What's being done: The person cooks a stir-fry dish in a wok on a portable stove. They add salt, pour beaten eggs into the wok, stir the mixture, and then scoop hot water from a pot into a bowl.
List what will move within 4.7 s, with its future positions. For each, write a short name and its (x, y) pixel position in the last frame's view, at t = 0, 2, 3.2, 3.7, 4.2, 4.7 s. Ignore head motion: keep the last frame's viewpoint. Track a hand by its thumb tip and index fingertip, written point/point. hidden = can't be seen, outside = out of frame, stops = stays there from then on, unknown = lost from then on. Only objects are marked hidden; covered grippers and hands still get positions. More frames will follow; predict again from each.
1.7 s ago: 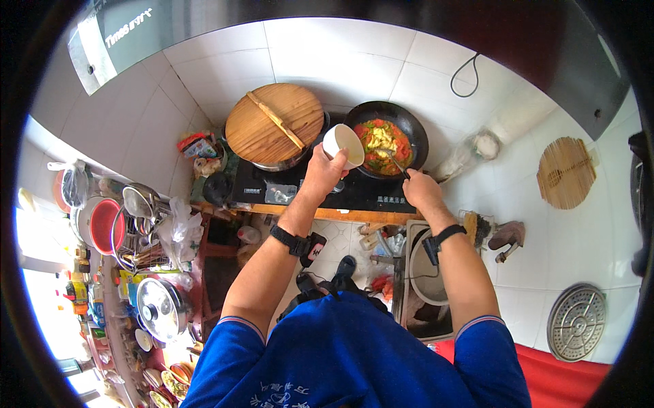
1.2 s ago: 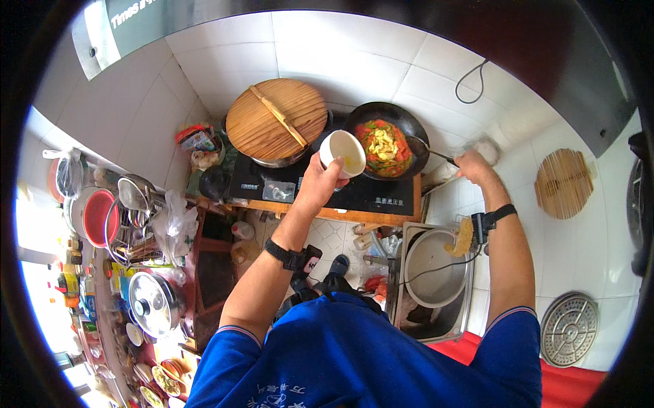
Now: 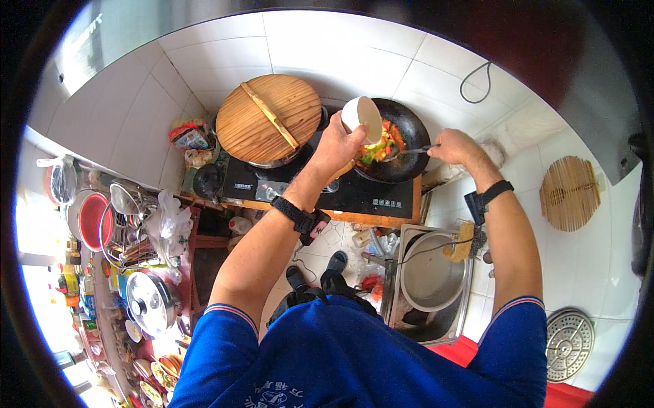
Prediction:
small white bowl: (362, 119) (364, 112) (390, 116) (353, 125) (240, 245) (218, 351)
metal spatula with black handle: (414, 151) (423, 170) (438, 179) (414, 183) hidden hidden
left hand: (365, 125)/(352, 117) (369, 116)/(350, 105) (391, 131)/(374, 104) (338, 127)/(353, 124) (231, 258)/(238, 238) (221, 362)/(218, 347)
right hand: (431, 154)/(440, 151) (410, 196)/(400, 204) (413, 208)/(402, 221) (403, 202)/(392, 213) (353, 260)/(348, 271) (296, 268)/(302, 272)

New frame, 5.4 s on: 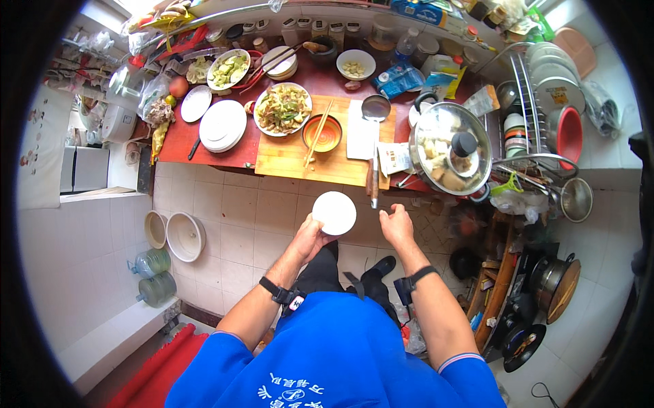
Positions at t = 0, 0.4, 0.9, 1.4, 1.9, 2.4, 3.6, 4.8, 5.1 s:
small white bowl: (334, 213) (323, 199) (405, 198) (495, 275) (507, 288) (513, 289) (512, 297) (542, 306) (536, 302)
steel ladle with wooden handle: (375, 148) (377, 137) (404, 160) (523, 263) (520, 283) (523, 277) (523, 285) (565, 303) (565, 309)
round wooden lid: (564, 291) (564, 291) (564, 291) (564, 291) (562, 287) (560, 285) (527, 346) (553, 354) (553, 354)
left hand: (324, 222)/(329, 208) (310, 207)/(314, 195) (387, 207)/(395, 186) (496, 285)/(491, 265) (513, 286)/(503, 277) (519, 292)/(509, 279) (517, 303)/(508, 288) (543, 310)/(539, 290) (536, 304)/(533, 289)
right hand: (382, 211)/(396, 208) (374, 180)/(379, 185) (407, 257)/(410, 258) (500, 343)/(490, 336) (564, 301)/(565, 306) (561, 287)/(561, 287) (524, 349)/(522, 350) (536, 329)/(536, 323) (549, 323)/(551, 320)

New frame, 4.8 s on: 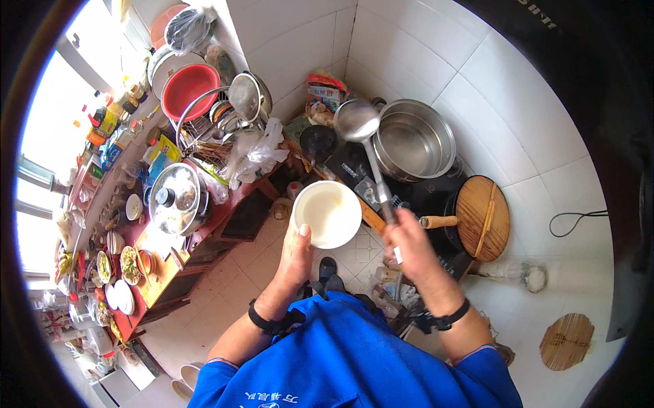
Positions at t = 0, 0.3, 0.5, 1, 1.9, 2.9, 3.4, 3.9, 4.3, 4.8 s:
small white bowl: (327, 214) (320, 217) (320, 215) (324, 203) (375, 164) (373, 160) (363, 169) (365, 169) (372, 162) (356, 169)
steel ladle with wooden handle: (374, 165) (439, 150) (436, 150) (413, 159) (449, 159) (446, 150) (421, 154) (429, 165) (443, 155) (405, 171)
left hand: (306, 227)/(312, 202) (302, 227)/(308, 210) (305, 226)/(309, 211) (310, 214)/(317, 201) (364, 163)/(374, 166) (361, 160)/(369, 164) (349, 169)/(359, 171) (352, 169)/(362, 172) (361, 162)/(370, 164) (345, 169)/(355, 170)
right hand: (391, 227)/(384, 221) (448, 183)/(454, 174) (444, 175)/(451, 169) (439, 177)/(437, 180) (505, 181)/(489, 185) (480, 197)/(478, 181) (436, 173)/(436, 167) (465, 179)/(465, 184) (493, 183)/(478, 182) (466, 220)/(459, 194)

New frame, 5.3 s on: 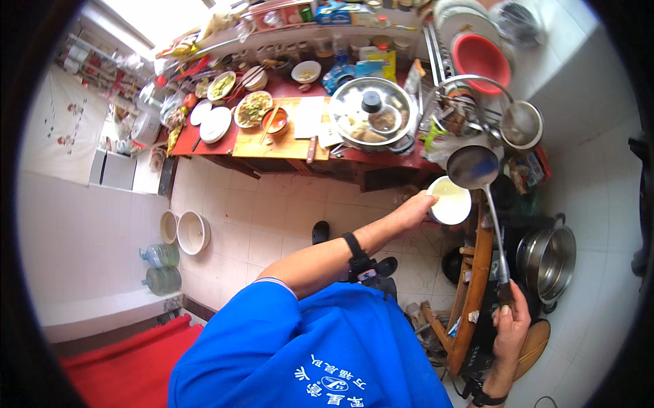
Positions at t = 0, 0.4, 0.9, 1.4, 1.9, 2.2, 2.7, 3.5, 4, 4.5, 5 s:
small white bowl: (449, 200) (323, 157) (236, 151) (236, 144) (244, 140) stops
metal spatula with black handle: hidden hidden hidden hidden hidden hidden hidden hidden hidden (529, 355) (511, 359)
steel ladle with wooden handle: (495, 222) (355, 168) (297, 126) (313, 119) (305, 134) stops
round wooden lid: (528, 350) (528, 350) (528, 350) (528, 350) (528, 350) (528, 350) (528, 350) (520, 349) (561, 291) (558, 258) (556, 257)
left hand: (438, 198)/(445, 195) (323, 163)/(334, 160) (240, 164)/(251, 163) (241, 155)/(248, 153) (245, 150)/(248, 150) (242, 152)/(246, 155) (269, 225)/(266, 228) (353, 251)/(343, 249) (377, 232)/(369, 231) (353, 224)/(345, 224) (386, 230)/(386, 224)
right hand: (505, 309)/(510, 283) (393, 240)/(390, 223) (314, 158)/(314, 164) (320, 143)/(321, 151) (312, 168)/(325, 162) (316, 200)/(326, 194) (428, 306)/(433, 305) (518, 356)/(514, 364) (564, 303)/(562, 310) (555, 280)/(563, 283) (498, 348)/(488, 348)

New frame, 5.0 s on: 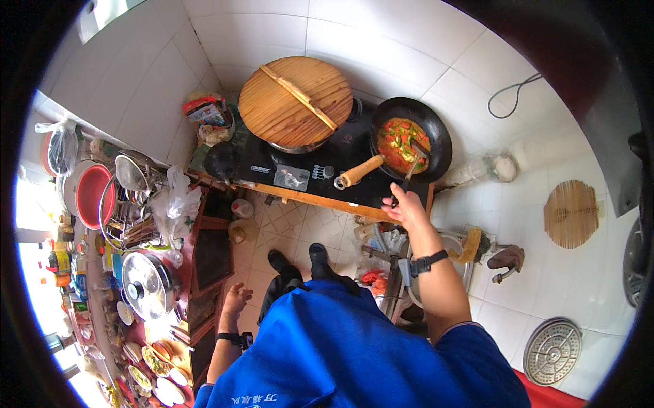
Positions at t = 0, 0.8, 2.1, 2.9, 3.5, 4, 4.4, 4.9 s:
metal spatula with black handle: (412, 170) (458, 161) (426, 153) (456, 169) (437, 153) (447, 154) (441, 152) (433, 155)
left hand: (246, 290)/(243, 284) (256, 295)/(254, 292) (259, 299)/(257, 297) (259, 292)/(258, 289) (254, 292)/(252, 290) (258, 292)/(256, 289) (259, 294)/(257, 290) (263, 294)/(261, 291)
right hand: (393, 184)/(392, 193) (476, 159)/(481, 158) (439, 164)/(444, 166) (476, 177)/(477, 173) (453, 170)/(454, 169) (468, 167)/(471, 169) (461, 164)/(462, 168) (452, 166)/(454, 162)

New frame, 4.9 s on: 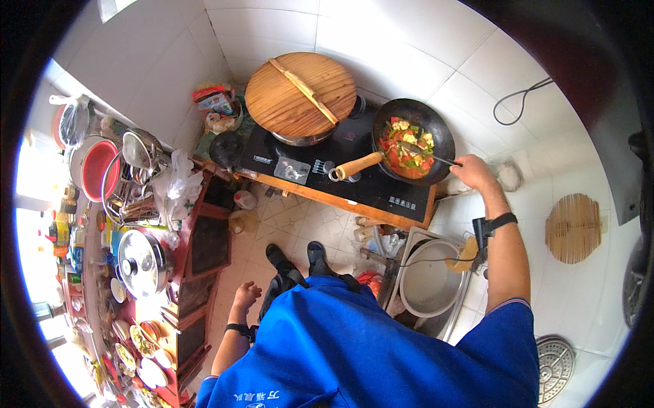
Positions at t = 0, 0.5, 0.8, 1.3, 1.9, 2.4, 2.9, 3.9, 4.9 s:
metal spatula with black handle: (434, 157) (431, 146) (441, 131) (460, 155) (456, 167) (439, 179) (420, 152) hidden hidden
left hand: (255, 284)/(254, 282) (258, 287)/(256, 285) (259, 290)/(258, 288) (258, 291)/(257, 288) (258, 291)/(259, 288) (243, 309)/(244, 306) (245, 306)/(245, 303) (246, 336)/(253, 340) (224, 349)/(220, 344)
right hand: (453, 169)/(455, 167) (451, 156)/(454, 154) (457, 142)/(461, 140) (485, 159)/(483, 157) (480, 166)/(476, 162) (462, 177)/(471, 180) (442, 154)/(443, 165) (412, 225)/(410, 229) (261, 273)/(264, 263)

